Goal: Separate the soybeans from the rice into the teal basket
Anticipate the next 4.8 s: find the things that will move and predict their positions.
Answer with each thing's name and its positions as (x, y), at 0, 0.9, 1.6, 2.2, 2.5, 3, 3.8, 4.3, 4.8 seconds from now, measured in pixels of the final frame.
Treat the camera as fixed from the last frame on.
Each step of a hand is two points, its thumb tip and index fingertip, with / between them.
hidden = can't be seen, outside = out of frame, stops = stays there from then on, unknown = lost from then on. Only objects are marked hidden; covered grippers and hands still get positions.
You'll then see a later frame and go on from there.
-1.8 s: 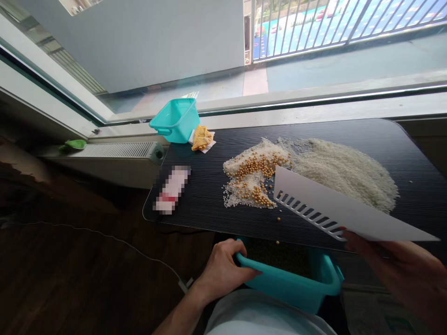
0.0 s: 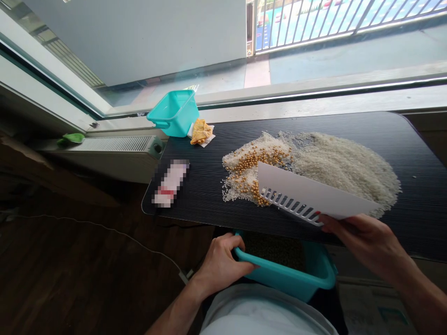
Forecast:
white slotted plastic scraper: (307, 195) (328, 203) (316, 203) (305, 215) (268, 205) (292, 209) (332, 215) (300, 194) (300, 196)
teal basket with dark contents: (284, 263) (280, 262) (273, 259) (263, 254) (254, 251) (274, 261) (282, 263) (277, 260) (275, 259)
left hand: (249, 264)/(240, 259) (247, 262)/(237, 259) (241, 259)/(232, 257) (235, 256)/(224, 254) (227, 253)/(215, 252) (240, 264)/(230, 260) (246, 266)/(236, 262) (242, 264)/(234, 259) (241, 262)/(233, 258)
right hand: (317, 218)/(319, 227) (342, 233)/(337, 225) (331, 229)/(331, 233) (323, 246)/(319, 241) (282, 225)/(283, 231) unknown

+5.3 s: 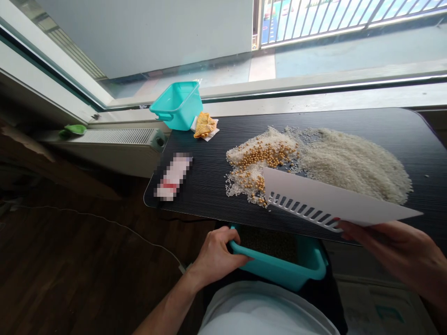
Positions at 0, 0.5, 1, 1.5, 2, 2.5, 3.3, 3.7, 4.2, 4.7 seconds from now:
white slotted plastic scraper: (324, 199) (318, 199) (317, 201) (313, 204) (317, 209) (313, 207) (291, 213) (250, 180) (292, 197) (308, 194)
teal basket with dark contents: (277, 255) (277, 255) (273, 254) (271, 252) (269, 252) (269, 251) (265, 249) (244, 240) (242, 239) (262, 250)
left hand: (243, 256)/(236, 252) (244, 256)/(235, 252) (240, 255)/(231, 252) (240, 254)/(230, 250) (238, 253)/(228, 250) (239, 252)/(228, 250) (237, 251)/(224, 249) (220, 245)/(211, 243) (218, 244)/(206, 245) (232, 252)/(222, 250)
right hand: (339, 228)/(335, 230) (336, 227)/(334, 231) (338, 226)/(333, 228) (332, 227)/(328, 229) (338, 237)/(329, 232) (331, 234)/(326, 231) (311, 234)/(308, 236) (264, 196)/(267, 205) (306, 226)/(308, 229) (320, 222)/(317, 223)

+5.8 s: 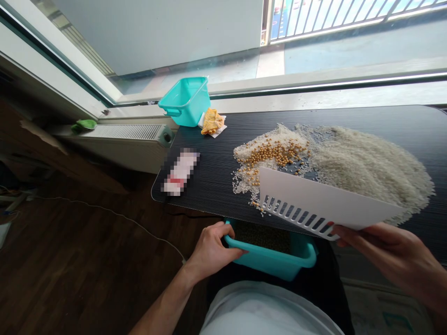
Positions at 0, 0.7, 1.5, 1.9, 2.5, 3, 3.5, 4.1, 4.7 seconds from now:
white slotted plastic scraper: (317, 203) (307, 194) (311, 202) (301, 207) (246, 207) (350, 188) (341, 188) (311, 192) (338, 204)
teal basket with dark contents: (269, 248) (269, 247) (266, 246) (261, 242) (237, 235) (275, 251) (286, 258) stops
left hand: (239, 248)/(230, 246) (237, 248)/(229, 246) (236, 246)/(227, 244) (232, 244)/(223, 243) (216, 240)/(204, 240) (241, 253)/(232, 249) (251, 257)/(242, 252) stops
right hand: (340, 234)/(333, 231) (320, 221)/(315, 217) (324, 233)/(320, 231) (314, 233)/(315, 234) (263, 218)/(260, 223) (358, 221)/(356, 216) (349, 215)/(344, 216) (330, 220)/(322, 223) (361, 240)/(347, 232)

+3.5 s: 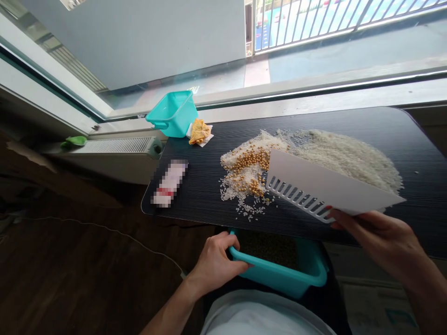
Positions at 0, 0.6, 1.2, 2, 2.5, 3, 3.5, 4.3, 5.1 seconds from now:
white slotted plastic scraper: (320, 188) (293, 194) (316, 204) (312, 209) (311, 212) (306, 202) (308, 212) (304, 203) (316, 187)
right hand: (328, 214)/(327, 215) (309, 220)/(306, 223) (335, 237)/(328, 230) (331, 241)/(325, 233) (335, 246)/(327, 239) (326, 233)/(322, 229) (328, 242)/(322, 236) (316, 234)/(316, 227) (325, 214)/(327, 211)

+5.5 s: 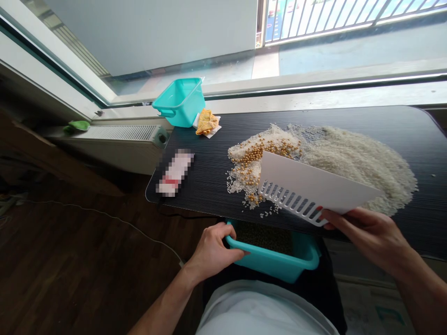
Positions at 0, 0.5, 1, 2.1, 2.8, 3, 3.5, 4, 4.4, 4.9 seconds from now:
white slotted plastic scraper: (308, 189) (308, 195) (309, 196) (309, 200) (294, 211) (291, 202) (284, 200) (243, 194) (281, 202) (333, 192)
teal basket with dark contents: (272, 249) (271, 250) (271, 250) (267, 247) (260, 246) (255, 242) (248, 238) (232, 233) (240, 236) (271, 249)
left hand: (239, 250)/(231, 247) (239, 250)/(230, 246) (239, 249)/(230, 246) (238, 248)/(226, 245) (234, 245)/(223, 243) (228, 245)/(217, 243) (223, 242)/(212, 242) (211, 239)/(201, 238) (215, 243)/(206, 243) (239, 249)/(230, 245)
right hand: (320, 215)/(316, 210) (323, 224)/(319, 219) (324, 224)/(320, 220) (328, 231)/(321, 226) (311, 238)/(304, 233) (307, 232)/(301, 226) (295, 230)/(295, 228) (254, 211)/(254, 216) (289, 231)/(290, 232) (337, 224)/(337, 221)

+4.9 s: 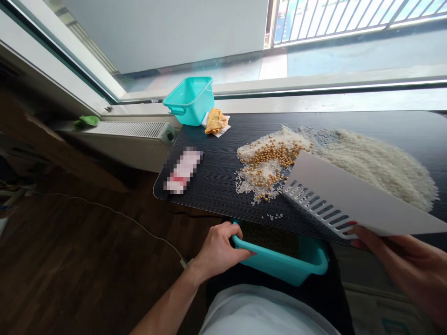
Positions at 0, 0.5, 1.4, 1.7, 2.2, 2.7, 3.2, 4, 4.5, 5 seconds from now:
white slotted plastic scraper: (346, 197) (321, 191) (311, 193) (314, 198) (324, 214) (314, 200) (312, 199) (289, 203) (353, 200) (385, 180)
teal basket with dark contents: (279, 252) (273, 249) (270, 248) (270, 248) (269, 248) (270, 247) (268, 246) (264, 247) (272, 252) (287, 261)
left hand: (246, 251)/(237, 246) (240, 249)/(232, 245) (239, 248)/(229, 245) (239, 247)/(230, 244) (240, 247)/(229, 245) (239, 247)/(228, 245) (238, 247)/(228, 245) (236, 247)/(228, 244) (242, 249)/(233, 246) (255, 254)/(245, 248)
right hand: (350, 231)/(349, 227) (332, 219)/(326, 218) (323, 221)/(320, 223) (329, 229)/(326, 228) (342, 249)/(337, 248) (326, 234)/(322, 228) (323, 231)/(319, 227) (296, 230)/(291, 231) (349, 228)/(346, 226) (381, 205)/(378, 211)

